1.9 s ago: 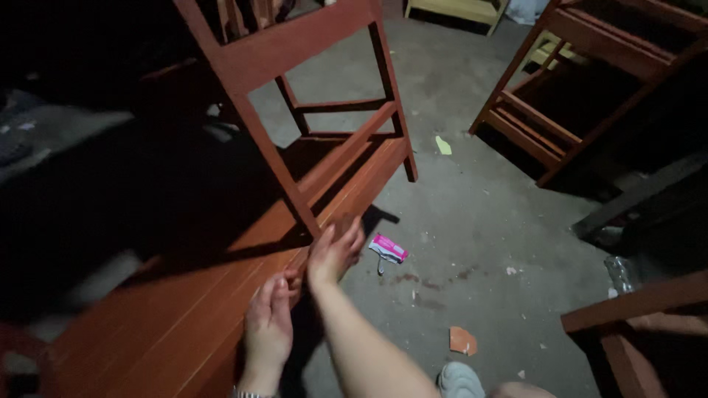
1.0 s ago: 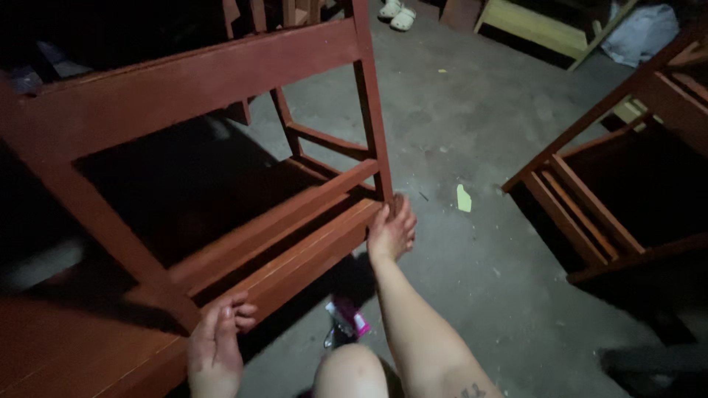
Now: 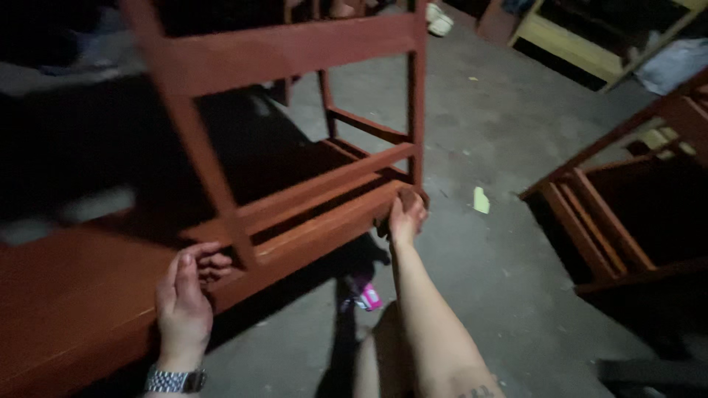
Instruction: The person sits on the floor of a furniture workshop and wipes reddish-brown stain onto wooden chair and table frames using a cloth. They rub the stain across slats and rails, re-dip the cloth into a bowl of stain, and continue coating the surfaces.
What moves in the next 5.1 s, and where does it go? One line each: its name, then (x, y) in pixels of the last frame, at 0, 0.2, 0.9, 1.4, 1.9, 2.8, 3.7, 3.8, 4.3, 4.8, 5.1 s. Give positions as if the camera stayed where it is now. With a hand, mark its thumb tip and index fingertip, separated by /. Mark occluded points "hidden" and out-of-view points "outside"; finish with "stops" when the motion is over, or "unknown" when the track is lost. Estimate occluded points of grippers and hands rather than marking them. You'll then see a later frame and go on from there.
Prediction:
brown stain-soaked cloth: (405, 206) (356, 237) (347, 225) (277, 290) (249, 131) (265, 217) (279, 225) (241, 222) (208, 210) (241, 175) (237, 160)
left hand: (186, 255)/(215, 249) (133, 255)/(173, 249) (90, 293)/(124, 278) (159, 275)/(186, 266) (193, 253)/(218, 243) (246, 218)/(271, 208) (269, 226)/(248, 207) (249, 224)/(220, 223) (199, 216)/(163, 224) (240, 177)/(212, 183) (234, 160)/(209, 171)
right hand: (393, 198)/(413, 192) (349, 233)/(372, 223) (347, 219)/(369, 207) (283, 276)/(286, 251) (225, 126)/(262, 97) (271, 256)/(264, 198) (284, 130)/(288, 111) (266, 88)/(273, 66) (234, 63)/(249, 38) (264, 83)/(283, 53) (262, 64)/(277, 44)

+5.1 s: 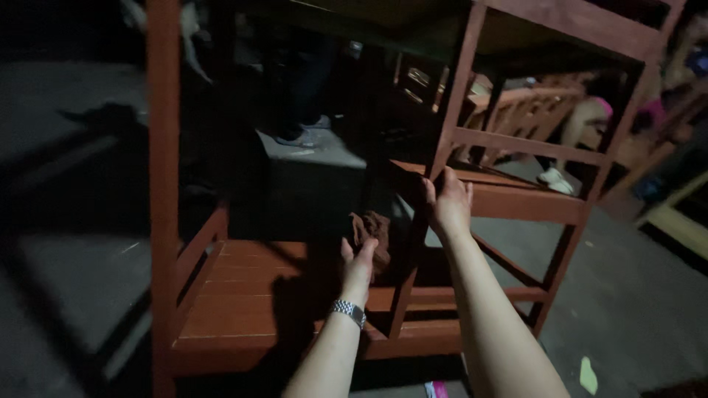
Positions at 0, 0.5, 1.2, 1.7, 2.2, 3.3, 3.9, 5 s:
brown stain-soaked cloth: (372, 238) (398, 185) (394, 195) (399, 197) (437, 229) (417, 234) (393, 217) (414, 195)
left hand: (375, 237)/(344, 237) (408, 192)/(388, 181) (396, 196)/(395, 199) (408, 198)/(391, 195) (441, 249)/(442, 242) (406, 249)/(417, 252) (359, 220)/(377, 217) (326, 149)/(327, 145)
right hand: (426, 180)/(440, 170) (417, 174)/(432, 158) (439, 241)/(481, 230) (443, 283)/(479, 267) (450, 276)/(482, 259) (413, 252)/(423, 237) (376, 234)/(409, 186) (420, 171)/(423, 178)

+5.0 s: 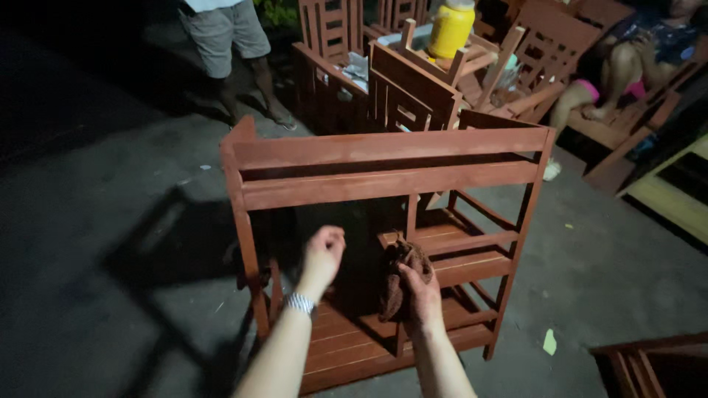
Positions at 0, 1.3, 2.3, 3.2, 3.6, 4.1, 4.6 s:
brown stain-soaked cloth: (403, 276) (418, 294) (448, 345) (461, 362) (474, 353) outside outside
wide red-brown wooden shelf rack: (382, 249) (386, 259) outside outside stops
left hand: (341, 239)/(341, 233) (334, 194)/(335, 198) (368, 337)/(375, 320) (429, 331)/(431, 327) (437, 314)/(438, 310) (495, 325)/(495, 314) outside
right hand: (403, 267)/(409, 255) (416, 287)/(430, 272) (454, 343)/(459, 319) (493, 370)/(461, 348) (510, 370)/(480, 343) outside outside

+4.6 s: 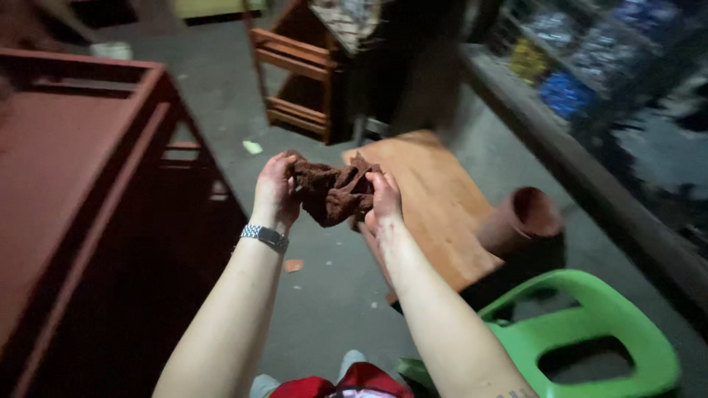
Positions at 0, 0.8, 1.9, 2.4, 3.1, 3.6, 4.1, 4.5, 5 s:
brown stain-soaked cloth: (334, 191) (408, 204) (406, 187) (379, 177) (344, 181) (369, 189) (361, 197) (326, 200) (332, 176)
round plastic stain container: (520, 221) (520, 221) (516, 250) (470, 218) (414, 192) (412, 190) (414, 187) (396, 177) (387, 176)
left hand: (289, 161)/(288, 154) (394, 156)/(397, 169) (399, 166)/(403, 163) (373, 153)/(377, 150) (339, 166)/(339, 158) (360, 161)/(364, 158) (347, 172)/(349, 169) (319, 178)/(324, 174) (323, 156)/(331, 153)
right hand: (371, 171)/(369, 166) (439, 209)/(440, 203) (512, 247)/(491, 250) (473, 217)/(457, 227) (421, 202)/(417, 204) (428, 186)/(433, 178) (411, 210)/(409, 202) (396, 203)/(397, 198) (389, 204)/(387, 198)

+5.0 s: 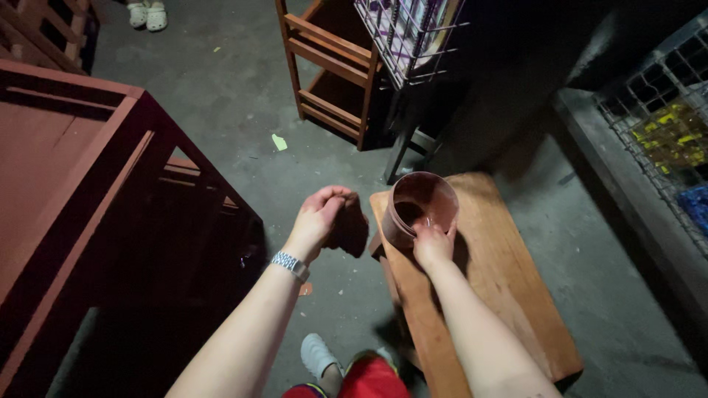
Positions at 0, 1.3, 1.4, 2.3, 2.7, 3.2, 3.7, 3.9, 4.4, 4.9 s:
brown stain-soaked cloth: (348, 224) (390, 225) (395, 235) (413, 236) (423, 236) (425, 225) (426, 224) (422, 220) (429, 225) (428, 224)
left hand: (342, 198)/(352, 194) (381, 199)/(381, 188) (379, 200)/(379, 189) (353, 250)/(355, 240) (416, 238)/(412, 211) (421, 230)/(412, 217) (434, 226)/(423, 204) (433, 219)/(418, 205) (436, 213)/(423, 205) (437, 219)/(429, 213)
right hand: (416, 242)/(416, 232) (392, 233)/(392, 220) (396, 236)/(393, 230) (405, 263)/(401, 248) (425, 236)/(426, 222) (435, 222)/(441, 214) (431, 207)/(422, 210) (430, 212)/(419, 215) (437, 212)/(424, 210) (436, 218)/(422, 218)

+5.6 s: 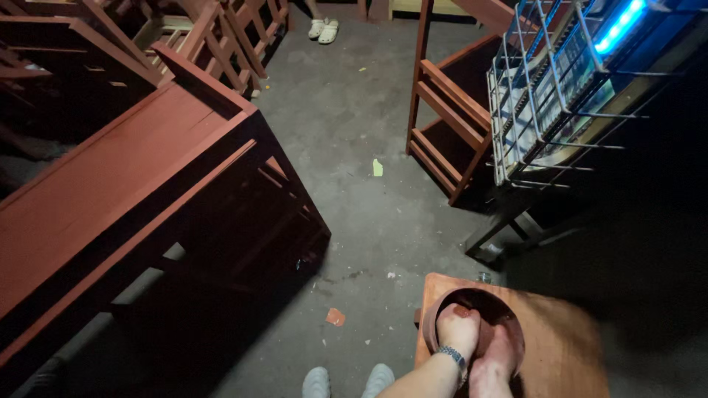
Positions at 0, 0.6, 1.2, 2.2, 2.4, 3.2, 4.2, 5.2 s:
brown stain-soaked cloth: (478, 328) (486, 327) (483, 331) (477, 326) (478, 328) (487, 324) (514, 315) (506, 286)
left hand: (475, 311)/(472, 314) (483, 311)/(484, 302) (473, 301)/(477, 309) (483, 309)/(493, 319) (486, 310)/(498, 320) (483, 294)/(498, 303) (497, 311)/(495, 289) (510, 297)/(498, 261)
right hand: (503, 326)/(506, 320) (497, 312)/(486, 309) (499, 316)/(511, 318) (473, 315)/(484, 316) (474, 320)/(484, 318) (478, 318)/(494, 316) (537, 308)/(558, 315) (556, 285)/(529, 261)

